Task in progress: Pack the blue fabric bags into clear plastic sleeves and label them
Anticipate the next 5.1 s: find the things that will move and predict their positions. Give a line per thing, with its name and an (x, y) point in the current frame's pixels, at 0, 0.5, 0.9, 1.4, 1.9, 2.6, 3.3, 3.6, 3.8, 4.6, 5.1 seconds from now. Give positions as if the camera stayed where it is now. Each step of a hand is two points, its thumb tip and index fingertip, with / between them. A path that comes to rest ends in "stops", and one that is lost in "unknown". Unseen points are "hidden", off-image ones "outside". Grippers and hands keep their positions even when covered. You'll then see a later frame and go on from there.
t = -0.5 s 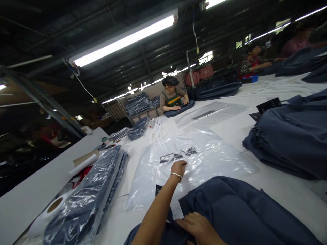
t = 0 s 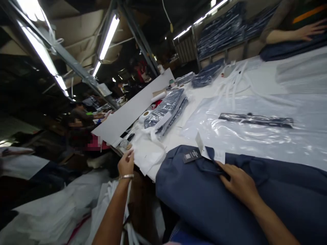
blue fabric bag: (240, 201) (250, 215) (250, 220) (253, 219) (255, 220) (254, 220) (257, 219) (255, 219) (254, 219) (250, 216) (236, 213)
black and white hang tags: (200, 152) (194, 150) (195, 143) (193, 140) (183, 154) (185, 156) (200, 165) (200, 163) (197, 161) (202, 166) (199, 172)
left hand: (135, 148)/(134, 145) (144, 172)/(144, 169) (206, 160)/(209, 156) (190, 147)/(191, 141) (187, 158)/(186, 147) (184, 156)/(185, 147) (202, 161)/(201, 158) (200, 158)/(202, 159) (195, 157)/(198, 159) (197, 165)/(195, 163) (194, 169)/(189, 158)
right hand: (219, 175)/(213, 162) (224, 171)/(214, 160) (227, 170)/(216, 158) (217, 169)/(216, 159) (214, 173)/(214, 166) (215, 176)/(212, 166) (202, 178)/(203, 161) (204, 176)/(203, 162) (209, 171)/(205, 165) (201, 183)/(199, 182) (217, 185)/(213, 175)

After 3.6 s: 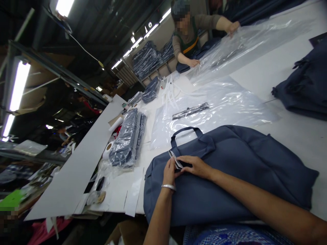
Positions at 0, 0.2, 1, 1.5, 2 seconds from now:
blue fabric bag: (222, 177) (222, 178) (218, 178) (213, 182) (207, 184)
black and white hang tags: (176, 161) (173, 161) (178, 163) (179, 169) (179, 172)
left hand: (173, 157)/(176, 157) (170, 159)/(173, 158) (173, 165)/(173, 164) (173, 170)/(167, 163) (173, 171)/(171, 164)
right hand: (182, 170)/(176, 159) (183, 163)/(179, 161) (181, 177)/(181, 178) (194, 171)/(189, 164) (187, 168)/(185, 165)

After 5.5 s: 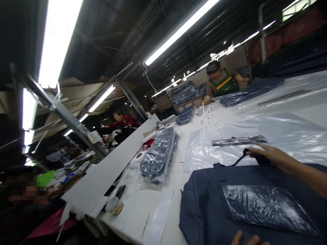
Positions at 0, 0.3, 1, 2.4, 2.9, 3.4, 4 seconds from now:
blue fabric bag: (261, 208) (278, 225) (280, 237) hidden hidden hidden (299, 221)
right hand: (254, 144)/(249, 146) (277, 225)/(265, 213) (284, 230)/(273, 224) unknown

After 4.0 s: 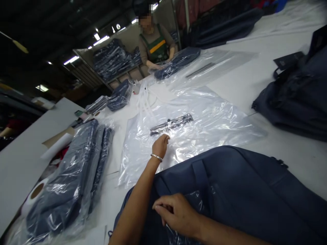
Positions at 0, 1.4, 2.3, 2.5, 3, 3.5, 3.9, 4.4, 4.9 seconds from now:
clear plastic sleeve: (181, 129) (152, 144) (156, 141) (156, 137) (169, 136) (166, 139) (162, 138) stops
left hand: (168, 139)/(170, 140) (156, 135)/(158, 133) (141, 139)/(138, 133) (167, 145)/(167, 137) (158, 150)/(159, 143) (121, 176)/(122, 174) (119, 170)/(117, 163) (119, 181)/(122, 178) (109, 172)/(111, 170)
right hand: (155, 208)/(152, 213) (194, 143)/(191, 136) (214, 126)/(211, 126) (206, 151)/(198, 147) (230, 130)/(222, 127) (242, 131)/(239, 129) (234, 134)/(232, 122) (226, 140)/(223, 123) (178, 151)/(165, 136)

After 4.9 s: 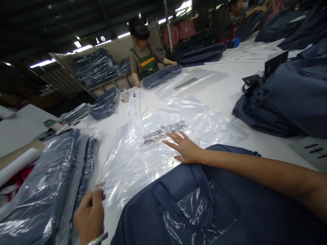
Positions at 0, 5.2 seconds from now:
blue fabric bag: (212, 204) (210, 243)
clear plastic sleeve: (163, 143) (193, 196)
left hand: (98, 189)/(100, 187) outside
right hand: (176, 156)/(163, 142) outside/(318, 195)

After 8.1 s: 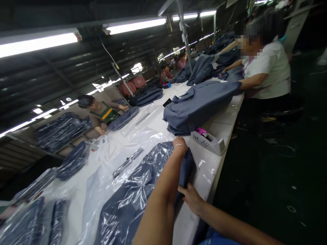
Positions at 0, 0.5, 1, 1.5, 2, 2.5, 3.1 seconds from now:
blue fabric bag: (146, 194) (140, 195) (146, 201) (150, 198) (142, 209) (142, 204) (131, 201)
clear plastic sleeve: (141, 187) (141, 192) (147, 214) (158, 205) (149, 219) (148, 218) (140, 211)
left hand: (188, 144)/(184, 140) (203, 155)/(205, 155) (185, 221)/(181, 200) outside unknown
right hand: (177, 186)/(177, 182) (171, 195)/(169, 185) (170, 208)/(169, 208) outside (161, 222)/(162, 223) (173, 201)/(170, 200) (160, 193)/(152, 183)

